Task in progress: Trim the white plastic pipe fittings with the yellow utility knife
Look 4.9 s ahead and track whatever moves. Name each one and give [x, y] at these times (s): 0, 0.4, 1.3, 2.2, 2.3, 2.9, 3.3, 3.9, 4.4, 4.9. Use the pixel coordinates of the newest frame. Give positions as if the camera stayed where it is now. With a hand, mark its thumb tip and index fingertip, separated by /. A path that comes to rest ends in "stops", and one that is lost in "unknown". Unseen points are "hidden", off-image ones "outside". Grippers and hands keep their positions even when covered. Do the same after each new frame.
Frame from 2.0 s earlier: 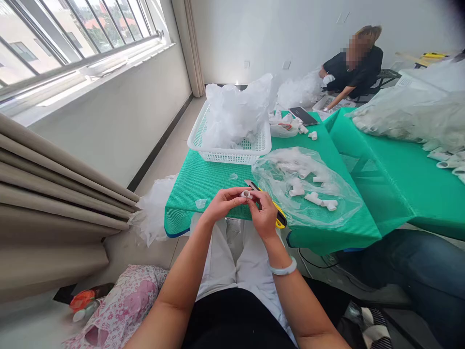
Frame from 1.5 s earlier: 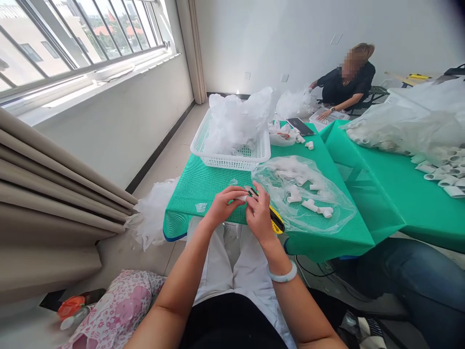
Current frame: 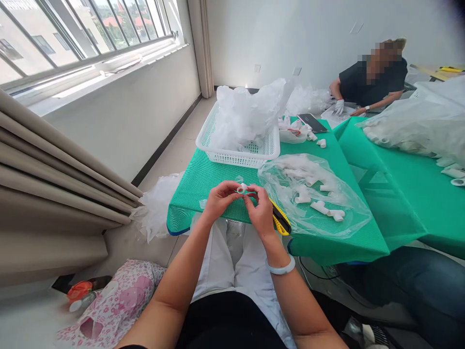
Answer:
white plastic pipe fitting: [242, 190] [243, 193] [241, 194] [241, 194] [241, 195] [242, 196] [243, 194] [242, 193] [243, 200] [240, 194]
left hand: [242, 196]/[241, 189] [244, 198]/[244, 192] [243, 198]/[245, 190] [243, 197]/[243, 192] [243, 197]/[244, 192] [243, 196]/[247, 192] [240, 194]/[245, 192] [244, 196]/[244, 193] [246, 203]/[250, 194] [243, 197]/[246, 191]
right hand: [245, 195]/[245, 190] [243, 196]/[245, 193] [251, 198]/[244, 193] [246, 197]/[245, 198] [246, 197]/[245, 198] [247, 200]/[236, 199] [250, 196]/[246, 196] [248, 195]/[246, 193] [250, 194]/[245, 203] [246, 200]/[240, 196]

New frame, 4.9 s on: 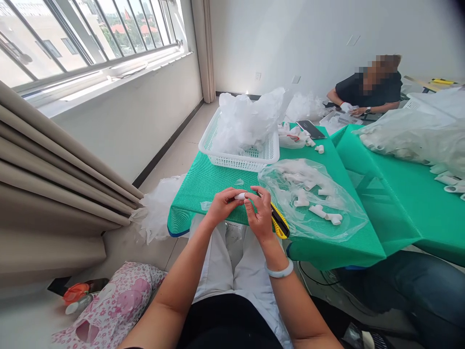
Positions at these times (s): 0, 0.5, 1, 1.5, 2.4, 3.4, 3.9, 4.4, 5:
yellow and black utility knife: [274, 216] [274, 216] [283, 219] [267, 220] [262, 227] [258, 220] [258, 220] [258, 222] [261, 224]
right hand: [247, 202]/[241, 198] [267, 203]/[261, 200] [256, 203]/[255, 199] [264, 200]/[263, 202] [244, 207]/[249, 216] [241, 210]/[243, 217] [242, 210]/[246, 219] [242, 210]/[244, 219] [243, 208]/[250, 218]

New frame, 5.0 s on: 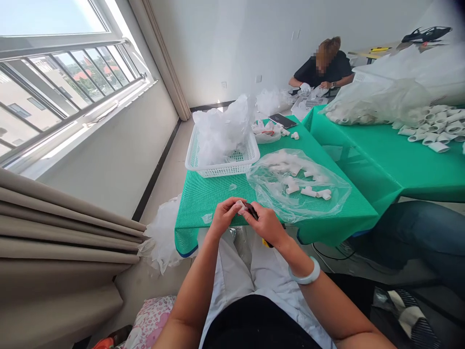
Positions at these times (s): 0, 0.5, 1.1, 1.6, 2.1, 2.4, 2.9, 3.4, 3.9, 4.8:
yellow and black utility knife: [258, 221] [260, 236] [258, 219] [258, 221] [258, 221] [254, 223] [263, 224] [260, 217] stops
right hand: [242, 211]/[251, 218] [248, 210]/[249, 219] [245, 216]/[251, 220] [244, 218]/[250, 220] [245, 219]/[251, 222] [243, 220]/[250, 226] [251, 202]/[249, 208] [244, 203]/[249, 211] [245, 203]/[249, 211] [243, 206]/[253, 215]

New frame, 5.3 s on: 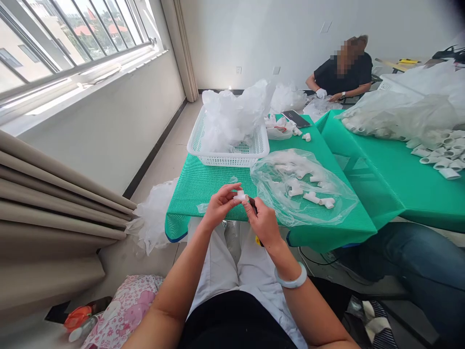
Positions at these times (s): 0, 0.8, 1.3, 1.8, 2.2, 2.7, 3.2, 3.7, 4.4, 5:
yellow and black utility knife: [256, 216] [259, 222] [260, 228] [261, 218] [262, 221] [261, 219] [259, 211] [257, 211] [256, 212] [258, 216]
left hand: [241, 201]/[242, 187] [241, 203]/[241, 195] [241, 204]/[240, 198] [240, 199]/[243, 192] [239, 199]/[242, 190] [241, 201]/[242, 194] stops

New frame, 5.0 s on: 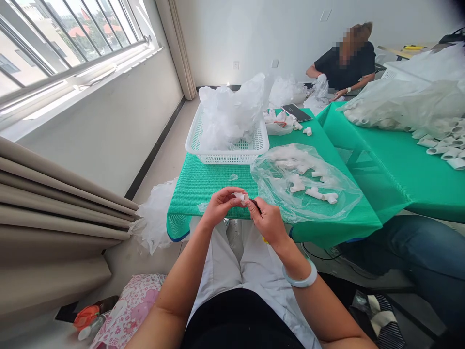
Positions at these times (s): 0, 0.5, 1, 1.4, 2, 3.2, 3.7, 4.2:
yellow and black utility knife: [259, 214] [260, 217] [255, 205] [254, 205] [254, 207] [256, 207] [261, 222] [260, 234]

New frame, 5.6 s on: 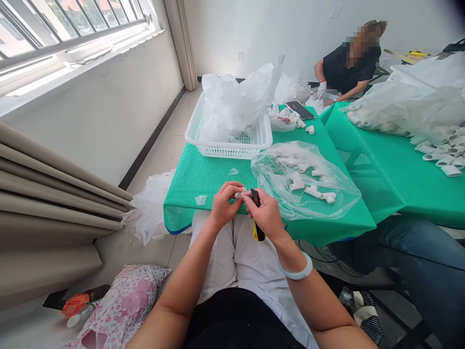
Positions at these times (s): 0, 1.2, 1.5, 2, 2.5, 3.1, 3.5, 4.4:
white plastic pipe fitting: [241, 195] [233, 188] [231, 189] [242, 196] [254, 203] [264, 205] [268, 204] [243, 196]
yellow and black utility knife: [257, 215] [262, 197] [260, 200] stops
left hand: [246, 197]/[244, 194] [231, 188]/[235, 180] [230, 188]/[233, 181] [237, 194]/[240, 186] [249, 197]/[254, 198] [274, 212]/[273, 192] [283, 208]/[277, 194] [241, 184]/[245, 187]
right hand: [243, 197]/[244, 199] [262, 169]/[255, 165] [236, 186]/[231, 177] [255, 195]/[245, 186] [260, 207]/[244, 205] [262, 201]/[258, 197] [264, 203]/[259, 205] [275, 196]/[266, 196]

